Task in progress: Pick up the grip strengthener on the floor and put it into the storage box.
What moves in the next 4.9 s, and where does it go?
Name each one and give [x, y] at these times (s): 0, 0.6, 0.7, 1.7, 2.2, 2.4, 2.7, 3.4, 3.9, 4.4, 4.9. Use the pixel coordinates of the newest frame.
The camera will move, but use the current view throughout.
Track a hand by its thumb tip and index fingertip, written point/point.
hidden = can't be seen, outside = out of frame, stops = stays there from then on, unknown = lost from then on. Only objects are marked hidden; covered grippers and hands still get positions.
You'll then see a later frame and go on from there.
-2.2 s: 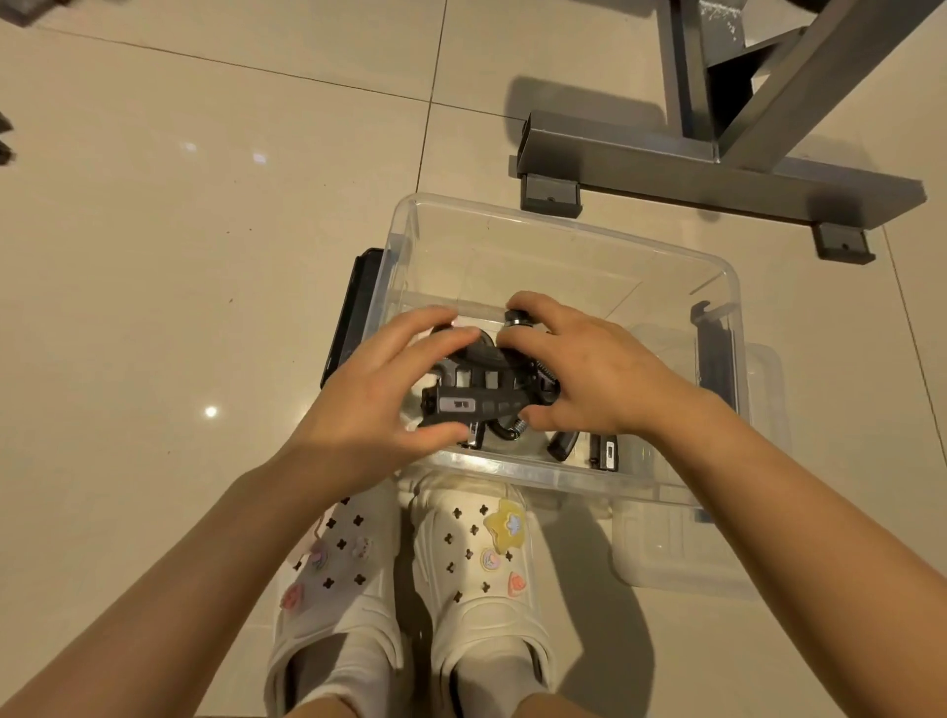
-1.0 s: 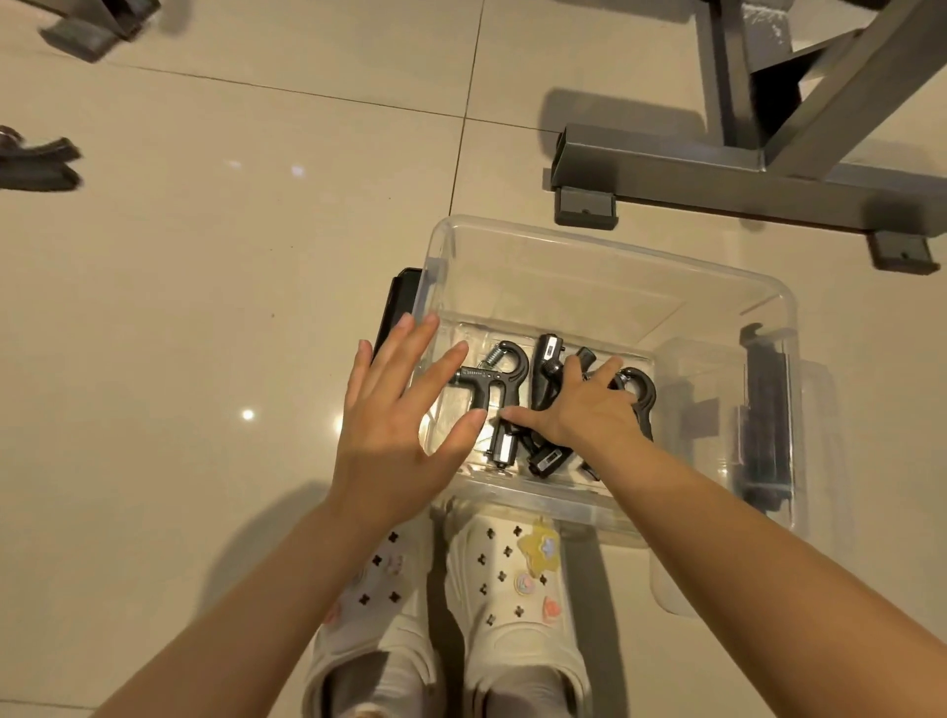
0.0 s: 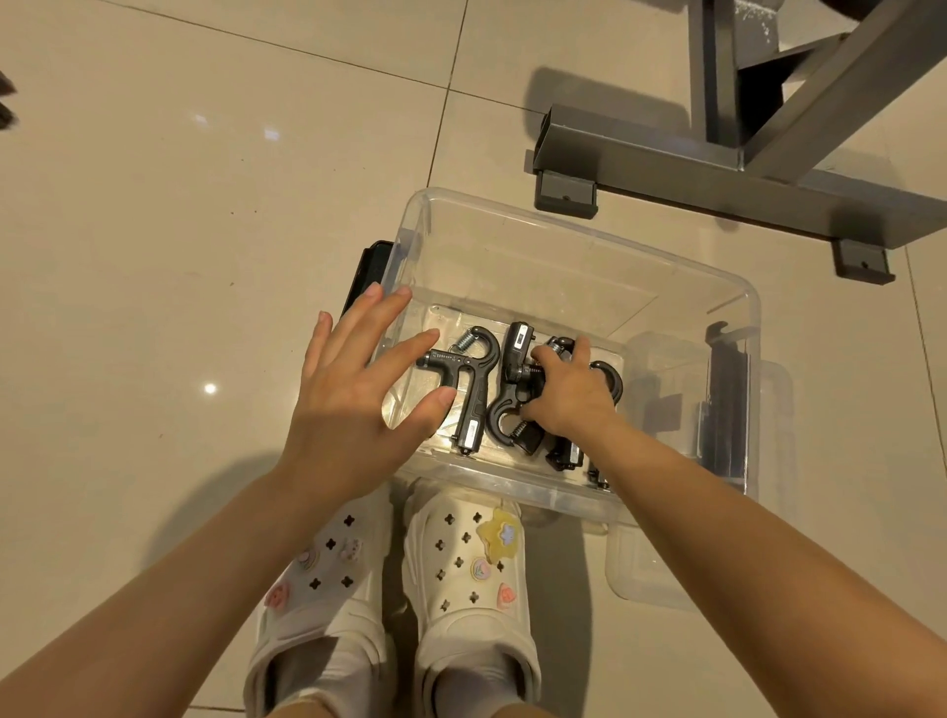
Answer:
black grip strengthener: [565, 412] [595, 413] stops
left hand: [445, 382]/[434, 335] [446, 382]/[434, 332] [446, 382]/[434, 332] [447, 386]/[437, 324] [29, 594]/outside unknown
right hand: [528, 408]/[534, 355] [572, 413]/[580, 366] [572, 419]/[579, 370] [563, 437]/[573, 349] [401, 490]/[287, 342] [71, 593]/outside outside outside outside outside outside

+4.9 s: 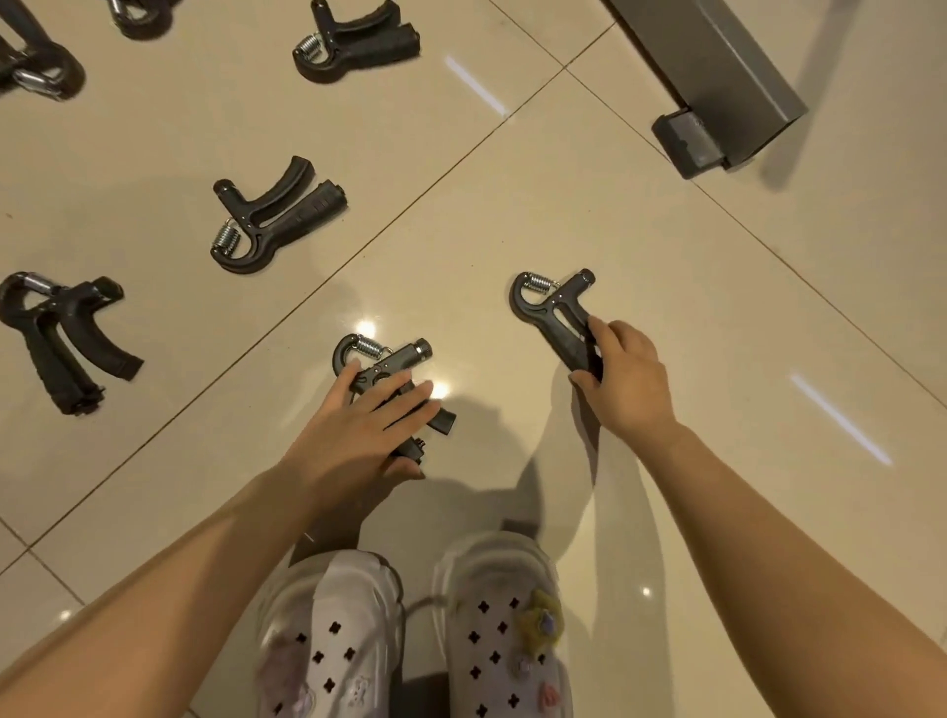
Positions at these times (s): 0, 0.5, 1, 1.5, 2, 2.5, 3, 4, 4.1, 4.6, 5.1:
black grip strengthener: [556, 315] [529, 385] [532, 392] outside hidden hidden hidden outside outside outside outside
black grip strengthener: [388, 388] [388, 385] [397, 396] outside hidden hidden hidden outside outside outside outside
left hand: [420, 465]/[428, 405] [391, 433]/[449, 419] [426, 452]/[453, 395] outside unknown
right hand: [574, 373]/[595, 321] [541, 460]/[566, 396] [550, 452]/[562, 366] outside/[715, 713] unknown

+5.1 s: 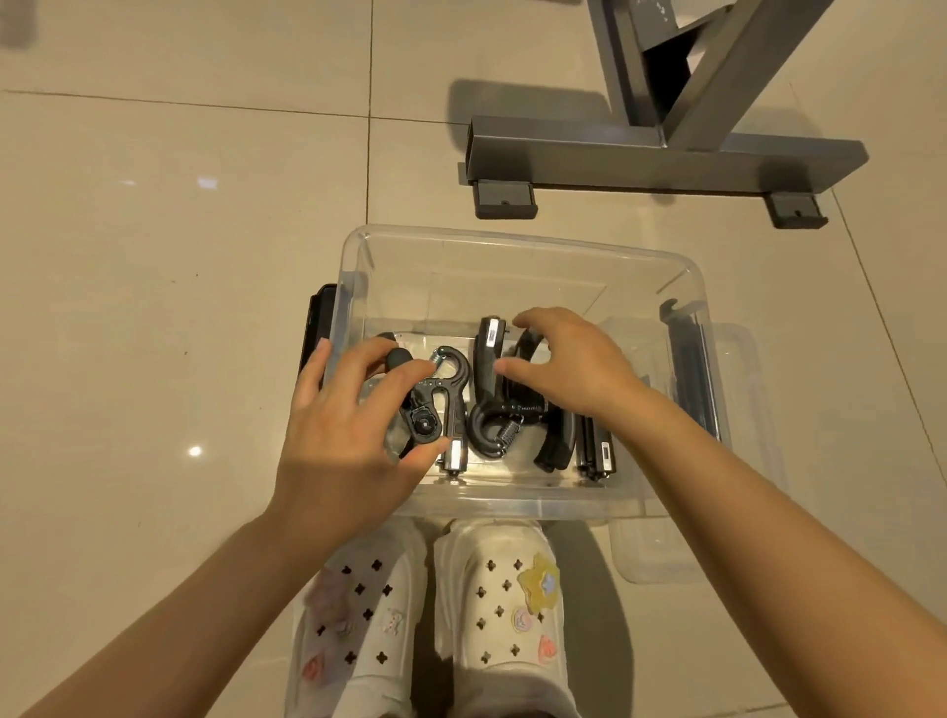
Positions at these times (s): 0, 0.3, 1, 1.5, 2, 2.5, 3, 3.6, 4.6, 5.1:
black grip strengthener: [522, 385] [527, 385] [505, 403] [499, 401] [497, 396] [499, 395] [501, 386] stops
black grip strengthener: [413, 400] [411, 397] [412, 398] [413, 398] [415, 397] [414, 393] [409, 379] [449, 384] [431, 396] [438, 405]
left hand: [446, 435]/[426, 361] [447, 430]/[424, 360] [449, 429]/[423, 359] [449, 431]/[425, 358] [448, 434]/[428, 356] [449, 423]/[423, 354] [427, 396]/[375, 307] [473, 466]/[459, 324] [424, 421]/[388, 329] [418, 419]/[396, 339]
right hand: [492, 358]/[512, 315] [531, 416]/[506, 341] [541, 418]/[542, 353] [507, 435]/[473, 355] [499, 454]/[451, 397] [503, 453]/[464, 386] [429, 432]/[421, 351] [491, 396]/[486, 309] [408, 390]/[412, 335] [412, 429]/[405, 355]

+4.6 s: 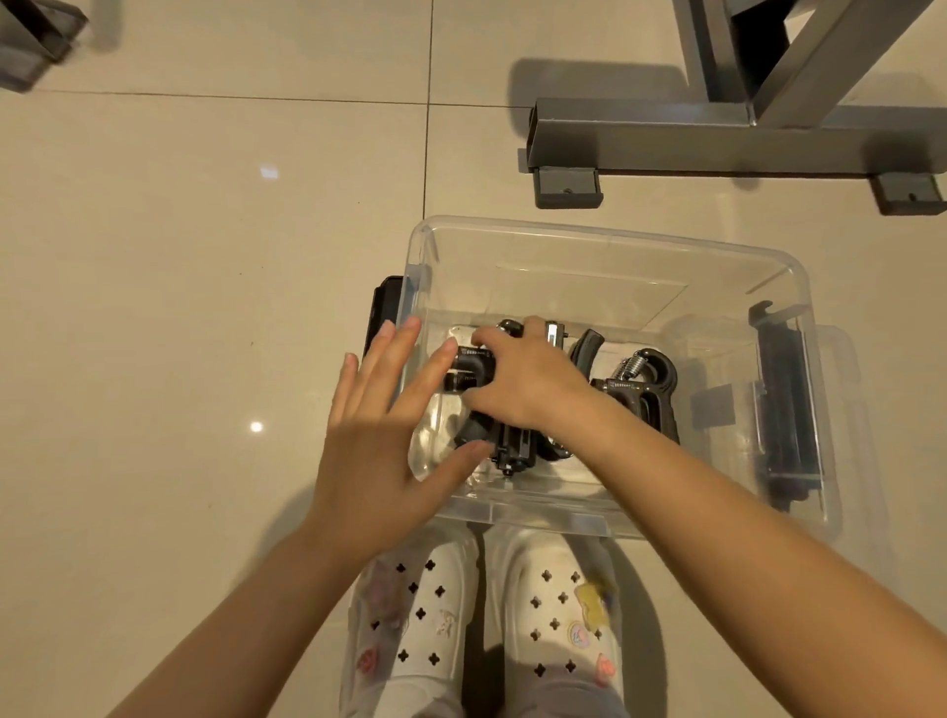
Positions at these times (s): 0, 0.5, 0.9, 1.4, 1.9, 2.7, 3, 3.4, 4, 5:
left hand: [488, 431]/[451, 332] [480, 428]/[459, 341] [479, 430]/[458, 344] [479, 423]/[455, 344] [479, 424]/[455, 344] [481, 427]/[457, 342] [477, 427]/[454, 346] [478, 426]/[455, 346] [31, 682]/[5, 563] outside
right hand: [465, 390]/[470, 332] [466, 429]/[461, 352] [462, 385]/[466, 360] [456, 391]/[462, 366] [483, 418]/[473, 342] [561, 461]/[533, 367] [557, 457]/[532, 364] [553, 454]/[516, 360] [402, 559]/[382, 478] outside

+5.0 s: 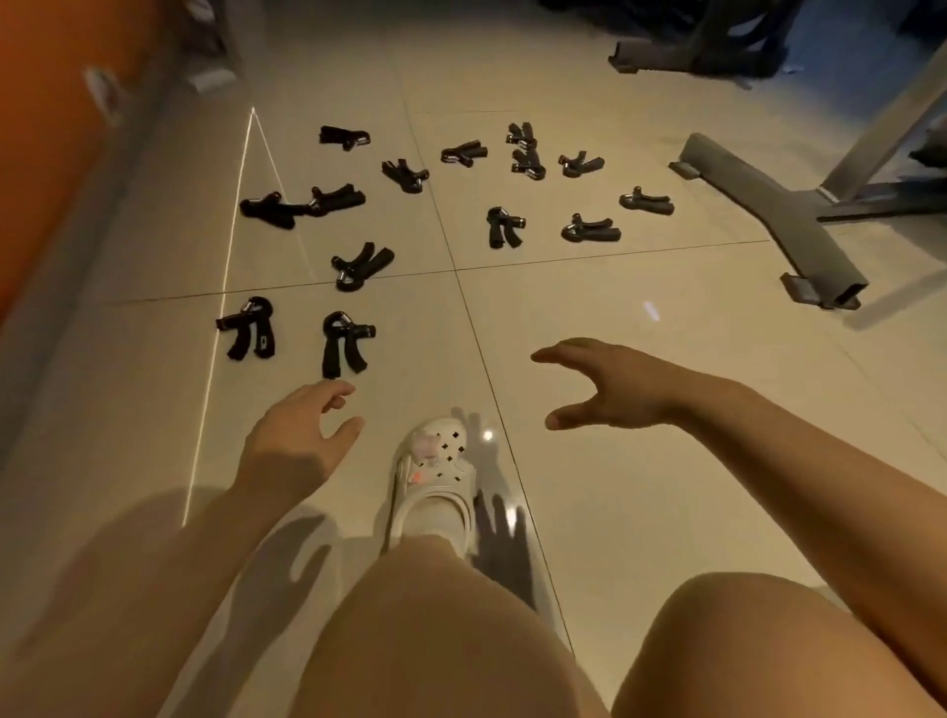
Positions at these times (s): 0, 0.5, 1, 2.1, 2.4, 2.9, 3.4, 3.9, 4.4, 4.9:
black grip strengthener: [345, 340] [345, 340] [345, 340] [338, 331] [343, 336] [345, 342] [319, 289] [272, 140] [467, 142] [856, 232]
black grip strengthener: [249, 326] [249, 326] [249, 326] [249, 314] [249, 324] [243, 320] [215, 281] [154, 134] [335, 125] [731, 139]
left hand: [358, 415]/[352, 384] [276, 304]/[257, 272] [220, 258]/[208, 237] [277, 334]/[240, 327] [274, 354]/[235, 339] [256, 352]/[226, 330] [234, 281]/[217, 256] [184, 128]/[165, 88] [379, 107]/[372, 49] [807, 131]/[848, 59]
right hand: [544, 418]/[529, 349] [408, 265]/[374, 192] [320, 267]/[307, 212] [316, 357]/[346, 326] [335, 361]/[366, 334] [351, 373]/[373, 334] [307, 303]/[308, 259] [241, 141]/[237, 74] [437, 132]/[436, 80] [812, 210]/[857, 157]

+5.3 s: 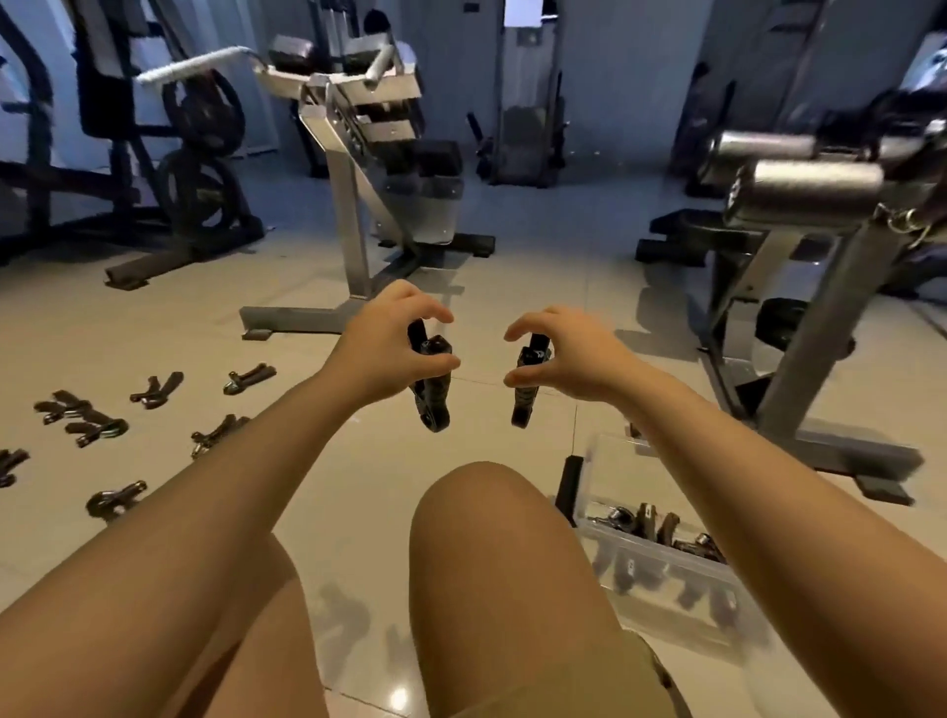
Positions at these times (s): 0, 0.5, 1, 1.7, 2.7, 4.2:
black grip strengthener: [528, 376] [680, 414] [729, 474] [681, 507] [678, 529] [706, 547]
black grip strengthener: [431, 376] [579, 408] [647, 454] [615, 486] stops
left hand: [462, 359]/[453, 319] [618, 402]/[622, 370] [670, 463]/[671, 426] [625, 508]/[627, 484] stops
right hand: [502, 376]/[502, 335] [657, 415]/[656, 378] [718, 494]/[717, 460] [692, 546]/[658, 518] [654, 546]/[669, 523] [698, 556]/[699, 532]

